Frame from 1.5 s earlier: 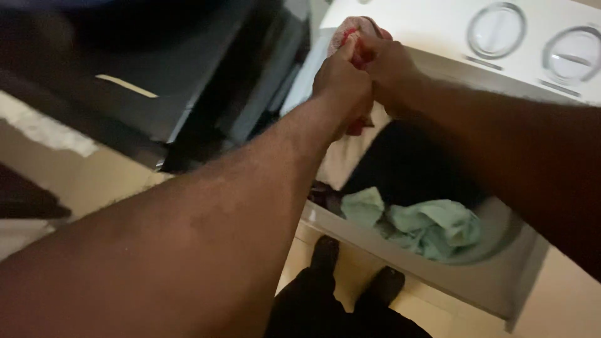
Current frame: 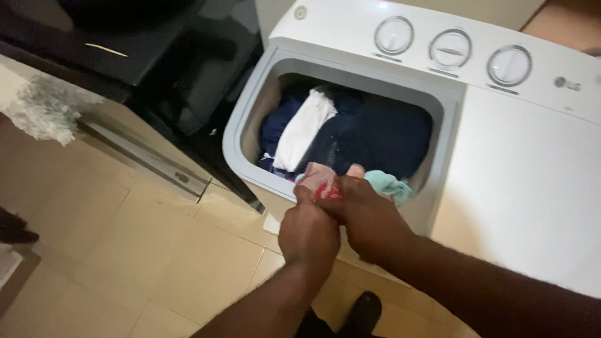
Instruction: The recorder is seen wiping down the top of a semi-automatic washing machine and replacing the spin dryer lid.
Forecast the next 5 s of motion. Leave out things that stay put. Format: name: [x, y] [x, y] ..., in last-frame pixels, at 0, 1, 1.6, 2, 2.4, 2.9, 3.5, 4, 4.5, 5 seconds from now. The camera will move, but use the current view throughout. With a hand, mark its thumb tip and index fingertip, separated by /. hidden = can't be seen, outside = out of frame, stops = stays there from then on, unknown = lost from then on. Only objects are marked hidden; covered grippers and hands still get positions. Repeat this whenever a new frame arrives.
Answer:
pink and red printed cloth: [325, 184] [485, 216] [561, 215] [543, 222] [530, 219] [528, 225] [556, 242] outside outside outside
left hand: [332, 207]/[306, 195] [467, 204]/[417, 179] [528, 176]/[517, 172] [475, 217]/[452, 208] [525, 258]/[518, 209] [496, 252]/[523, 206] [537, 294]/[539, 227] [598, 221]/[586, 179] outside/[590, 131] outside/[600, 109]
right hand: [337, 215]/[310, 205] [512, 223]/[497, 187] outside outside [518, 253]/[535, 211] [528, 257]/[553, 223] [539, 265]/[573, 248] [585, 224]/[586, 210] [588, 170]/[594, 150] [588, 153]/outside

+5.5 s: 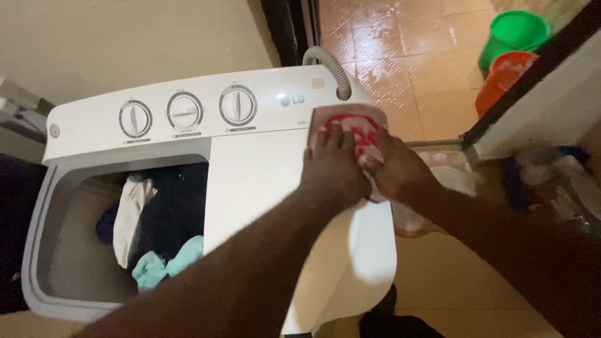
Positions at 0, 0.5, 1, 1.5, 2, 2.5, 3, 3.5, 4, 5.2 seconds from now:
pink and red printed cloth: [351, 139] [352, 218] [288, 275] [224, 269] [200, 297] [189, 291] [135, 301] [115, 309] [101, 300] [18, 192]
left hand: [364, 165]/[346, 129] [344, 261]/[340, 225] outside/[261, 286] outside/[207, 295] outside/[176, 335] [166, 332]/[164, 320] [101, 320]/[98, 319] [80, 323]/[83, 322] [62, 316]/[64, 319] outside/[7, 210]
right hand: [365, 161]/[378, 132] [357, 257]/[373, 232] [284, 329]/[285, 284] [238, 322]/[224, 270] outside/[207, 320] outside/[185, 323] outside/[123, 319] outside/[111, 321] outside/[93, 305] [55, 214]/[54, 203]

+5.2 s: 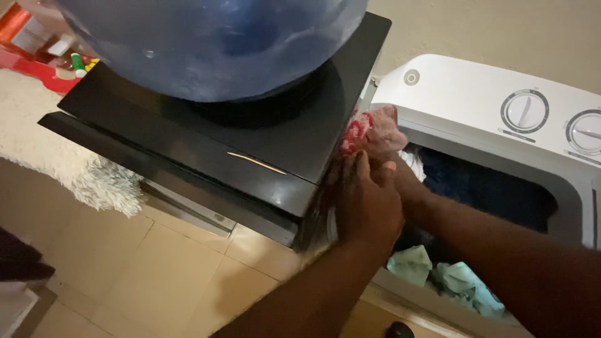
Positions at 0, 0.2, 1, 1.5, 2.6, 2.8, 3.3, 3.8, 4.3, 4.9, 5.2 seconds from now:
pink and red printed cloth: [368, 137] [360, 130] [360, 134] [357, 146] [421, 298] [472, 323] outside outside outside outside outside
left hand: [390, 164]/[361, 152] [382, 146]/[353, 138] [378, 152]/[356, 147] [377, 183]/[359, 160] [410, 290]/[427, 282] outside/[464, 315] outside outside/[558, 307] outside outside outside
right hand: [361, 170]/[353, 156] [359, 138]/[358, 133] [362, 139]/[358, 126] [359, 163]/[357, 135] [436, 335]/[427, 298] outside/[475, 322] outside/[541, 334] outside/[575, 330] outside outside outside

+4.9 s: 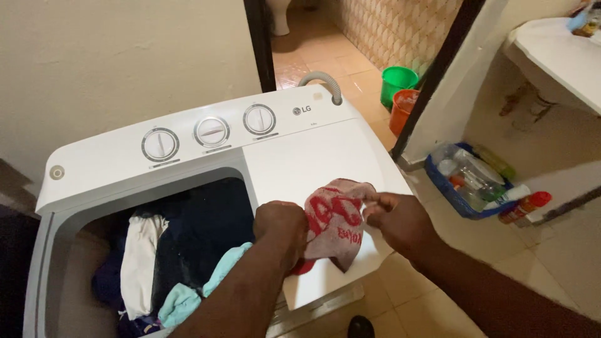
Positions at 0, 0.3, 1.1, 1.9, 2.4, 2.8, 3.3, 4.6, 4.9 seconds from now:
pink and red printed cloth: [332, 223] [336, 218] [371, 206] [327, 191] [336, 186] [334, 170] [341, 145] [348, 206] [333, 200]
left hand: [305, 203]/[304, 207] [302, 189]/[308, 192] [342, 184]/[324, 186] [300, 166]/[299, 151] [295, 183]/[296, 168] [338, 185]/[313, 149] [343, 145]/[325, 124] [340, 252]/[334, 205] [322, 246]/[311, 198]
right hand: [370, 219]/[364, 197] [363, 199]/[352, 203] [394, 194]/[406, 176] [342, 166]/[337, 151] [320, 201]/[323, 172] [331, 204]/[326, 154] [346, 157]/[337, 126] [338, 260]/[349, 213] [325, 262]/[325, 213]

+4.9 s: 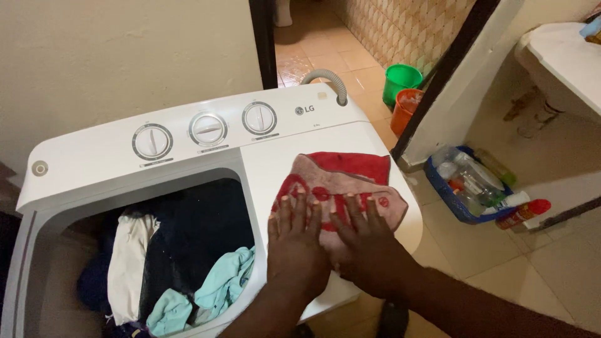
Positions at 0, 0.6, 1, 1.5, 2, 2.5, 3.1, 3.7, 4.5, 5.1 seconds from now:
pink and red printed cloth: [340, 201] [322, 192] stops
white plastic washing machine lid: [571, 58] [571, 58] [571, 58] [571, 58] [571, 58] [571, 58] [571, 58] outside outside outside
left hand: [329, 252]/[319, 200] [399, 145]/[375, 136] [490, 143]/[467, 148] [553, 114]/[518, 137] [541, 61]/[509, 92] [539, 31]/[513, 63] [530, 27]/[503, 56] [556, 28]/[534, 50] [543, 50]/[510, 70] [494, 70]/[517, 58]
right hand: [331, 268]/[333, 215] [434, 194]/[437, 170] [555, 201]/[551, 184] outside outside outside outside outside outside outside

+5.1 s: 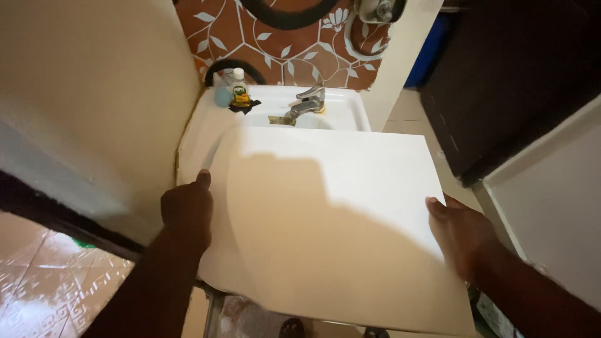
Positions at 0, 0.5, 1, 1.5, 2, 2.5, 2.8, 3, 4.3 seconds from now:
white plastic washing machine lid: [327, 225] [347, 238] [378, 267] [384, 294] [408, 317] [445, 321] [464, 337] outside outside
left hand: [197, 208]/[201, 173] [201, 210]/[200, 227] [213, 259]/[219, 277] [200, 303]/[208, 311] outside outside outside outside outside
right hand: [436, 203]/[429, 204] [442, 201]/[434, 202] [457, 210]/[438, 208] [453, 223]/[432, 213] [458, 218]/[437, 220] [469, 215]/[445, 215] [477, 224]/[451, 221] [491, 231]/[464, 225] outside/[492, 334]

